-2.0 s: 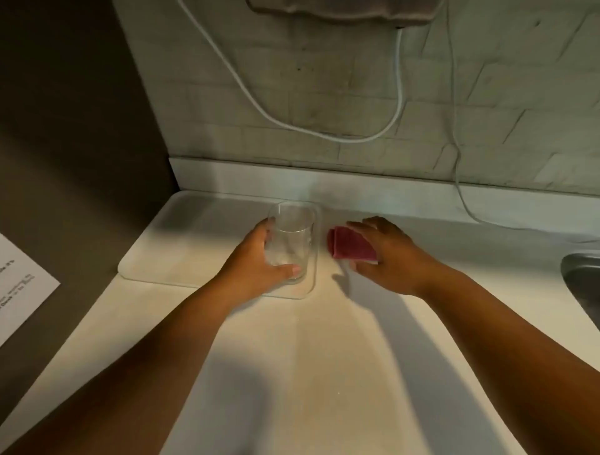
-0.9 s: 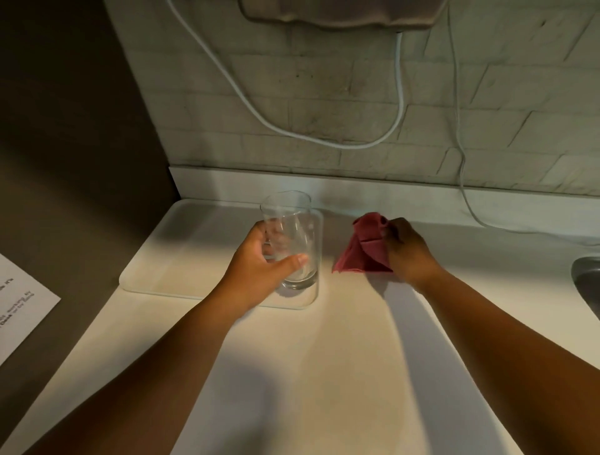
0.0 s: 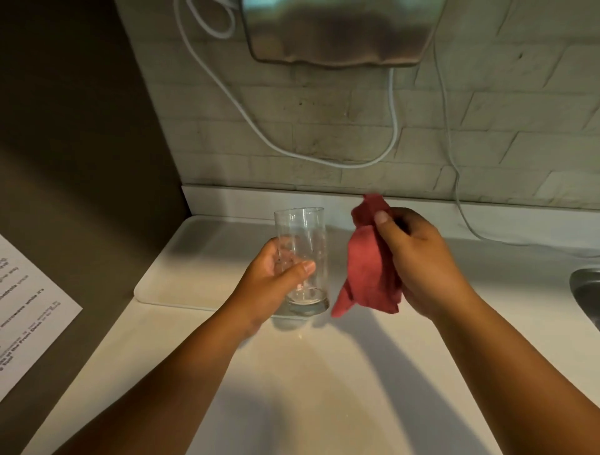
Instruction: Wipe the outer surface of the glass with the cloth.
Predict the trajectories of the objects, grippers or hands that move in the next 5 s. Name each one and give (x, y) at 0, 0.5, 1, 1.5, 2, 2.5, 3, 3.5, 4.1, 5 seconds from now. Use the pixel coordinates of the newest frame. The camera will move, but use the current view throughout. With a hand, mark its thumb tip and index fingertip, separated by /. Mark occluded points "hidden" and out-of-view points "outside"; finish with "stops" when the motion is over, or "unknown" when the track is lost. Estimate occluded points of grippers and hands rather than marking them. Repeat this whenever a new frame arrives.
clear drinking glass: (302, 262) (296, 257) (292, 249) (298, 254) (285, 242) (284, 230) (291, 244) (282, 240) (277, 225) (272, 240)
pink-red cloth: (369, 258) (300, 248) (303, 256) (301, 233) (284, 246) (298, 259) (305, 245) (270, 239) (283, 253) (328, 255)
left hand: (313, 265)/(302, 240) (296, 243)/(304, 232) (285, 232)/(297, 226) (294, 232)/(309, 229) (277, 225)/(293, 224) (271, 211)/(288, 210) (277, 227)/(294, 222) (276, 232)/(294, 230) (268, 211)/(287, 217) (257, 220)/(280, 232)
right hand: (380, 210)/(369, 213) (306, 261)/(303, 222) (311, 232)/(310, 196) (305, 233)/(305, 193) (291, 269)/(283, 220) (311, 235)/(310, 196) (314, 208)/(309, 175) (279, 259)/(271, 211) (302, 246)/(297, 205) (353, 199)/(336, 166)

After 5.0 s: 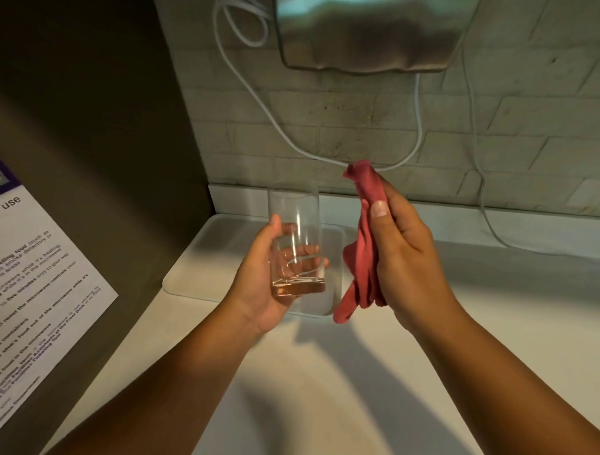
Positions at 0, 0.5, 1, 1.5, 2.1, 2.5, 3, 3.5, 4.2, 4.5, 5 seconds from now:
clear drinking glass: (296, 237) (307, 231) (308, 233) (307, 236) (310, 236) (315, 242) (309, 241) (316, 244) (299, 240) (303, 237) (319, 251)
pink-red cloth: (365, 244) (301, 255) (336, 234) (306, 225) (300, 248) (323, 197) (309, 235) (359, 248) (356, 275) (313, 263) (315, 207)
left hand: (284, 218)/(304, 231) (294, 216)/(314, 233) (289, 214)/(318, 221) (299, 218)/(316, 219) (298, 225)/(317, 233) (301, 227)/(315, 230) (304, 222)/(319, 231) (299, 225)/(323, 232) (281, 218)/(305, 235) (289, 221)/(313, 235) (311, 230)/(332, 235)
right hand: (378, 200)/(362, 168) (303, 287)/(303, 236) (338, 210)/(335, 178) (312, 247)/(305, 202) (306, 268)/(299, 219) (338, 208)/(336, 167) (321, 248)/(308, 207) (371, 215)/(365, 187) (372, 247)/(368, 212) (325, 283)/(321, 235) (328, 212)/(325, 176)

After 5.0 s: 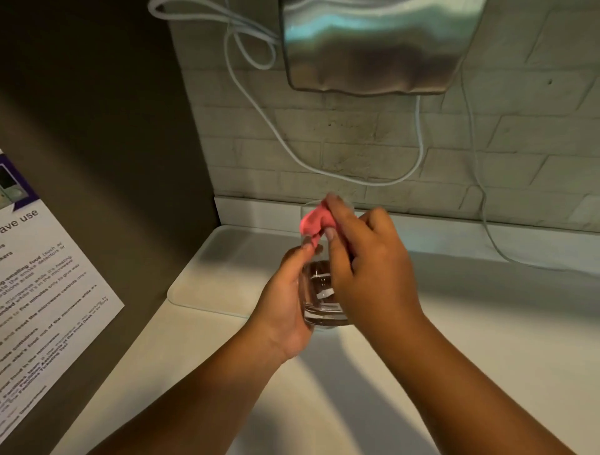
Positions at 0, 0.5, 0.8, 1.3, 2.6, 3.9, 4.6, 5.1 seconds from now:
clear drinking glass: (322, 265) (311, 252) (324, 267) (315, 253) (314, 258) (303, 252) (309, 251) (309, 235)
pink-red cloth: (319, 222) (302, 251) (335, 209) (300, 254) (344, 254) (296, 243) (299, 242) (336, 263)
left hand: (315, 244)/(335, 249) (298, 236)/(327, 245) (308, 246)/(324, 255) (302, 237)/(326, 246) (296, 237)/(321, 248) (298, 241)/(317, 243) (302, 238)/(311, 239) (296, 216)/(301, 209)
right hand: (331, 228)/(329, 193) (312, 269)/(300, 230) (343, 212)/(335, 188) (307, 272)/(301, 237) (347, 216)/(335, 202) (304, 257)/(302, 216) (306, 258)/(301, 221) (343, 235)/(326, 224)

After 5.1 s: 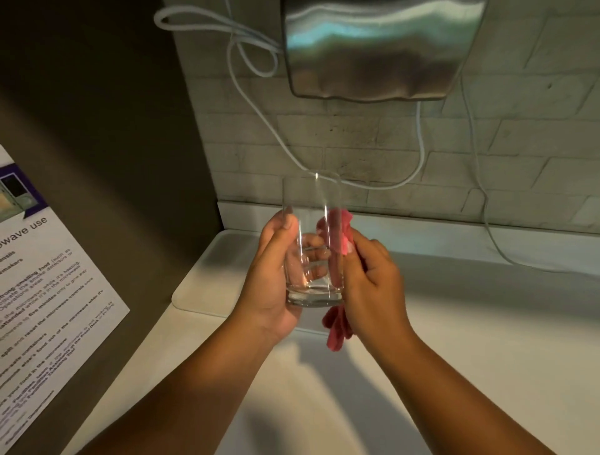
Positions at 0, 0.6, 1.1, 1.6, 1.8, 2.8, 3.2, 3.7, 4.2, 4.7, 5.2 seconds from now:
clear drinking glass: (313, 240) (319, 259) (325, 255) (306, 251) (304, 245) (315, 255) (319, 264) (302, 267) (300, 254) (315, 259) (311, 255)
pink-red cloth: (339, 267) (345, 240) (355, 260) (360, 261) (325, 245) (307, 249) (348, 241) (372, 271) (367, 278) (308, 254) (337, 264)
left hand: (300, 222)/(304, 214) (310, 240)/(314, 230) (313, 231)/(316, 225) (297, 234)/(316, 231) (296, 221)/(327, 228) (301, 240)/(334, 250) (306, 240)/(336, 238) (276, 234)/(310, 243) (286, 230)/(313, 226) (306, 243)/(334, 251) (297, 235)/(324, 234)
right hand: (347, 239)/(329, 229) (351, 207)/(337, 189) (370, 216)/(353, 210) (382, 218)/(365, 205) (334, 258)/(329, 222) (312, 272)/(302, 235) (356, 216)/(346, 190) (390, 226)/(370, 216) (383, 241)/(374, 214) (309, 282)/(304, 245) (345, 254)/(340, 219)

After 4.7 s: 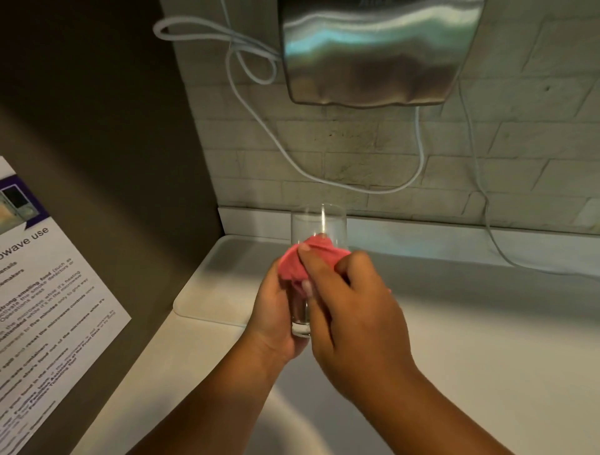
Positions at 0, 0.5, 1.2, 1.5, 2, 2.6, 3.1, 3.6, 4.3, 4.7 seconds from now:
pink-red cloth: (308, 261) (338, 270) (338, 230) (341, 275) (323, 228) (377, 276) (314, 272) (334, 216) (340, 246) (303, 261)
left hand: (306, 250)/(334, 257) (297, 241)/(325, 240) (302, 249)/(324, 244) (297, 240)/(323, 241) (303, 249)/(327, 246) (286, 241)/(315, 234) (293, 246)/(313, 241) (305, 247)/(321, 238) (299, 243)/(318, 237) (289, 246)/(324, 255)
right hand: (310, 289)/(304, 252) (345, 261)/(340, 226) (351, 228)/(342, 205) (348, 253)/(338, 226) (338, 238)/(327, 210) (394, 237)/(383, 215) (321, 297)/(314, 252) (345, 216)/(333, 192) (348, 220)/(336, 197) (308, 277)/(295, 247)

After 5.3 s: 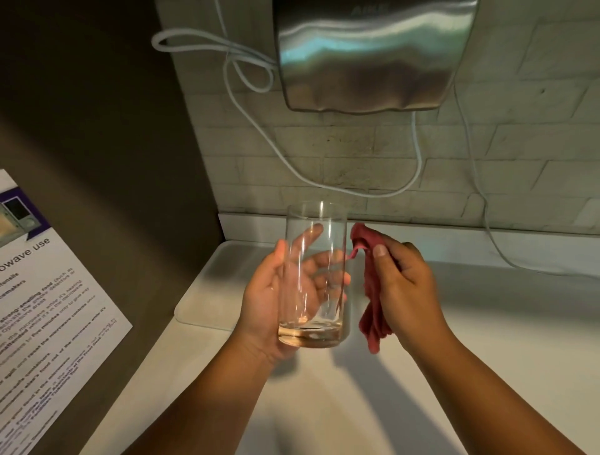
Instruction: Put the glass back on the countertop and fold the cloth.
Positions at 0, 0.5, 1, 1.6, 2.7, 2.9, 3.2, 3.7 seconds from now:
clear drinking glass: (313, 275) (322, 303) (325, 300) (322, 291) stops
pink-red cloth: (371, 286) (407, 303) (409, 322) (421, 334) (426, 329) (414, 319) (403, 292) (399, 293)
left hand: (295, 242)/(330, 236) (329, 289)/(319, 262) (326, 303)/(311, 266) (325, 297)/(290, 253) (390, 316)/(391, 311) (384, 304)/(409, 281) (381, 287)/(385, 274) (398, 319)/(387, 293)
right hand: (380, 244)/(363, 237) (413, 263)/(397, 258) (412, 279)/(394, 271) (422, 298)/(406, 286) (445, 329)/(440, 321) (440, 307)/(424, 295) (419, 284)/(409, 271) (404, 310)/(404, 278)

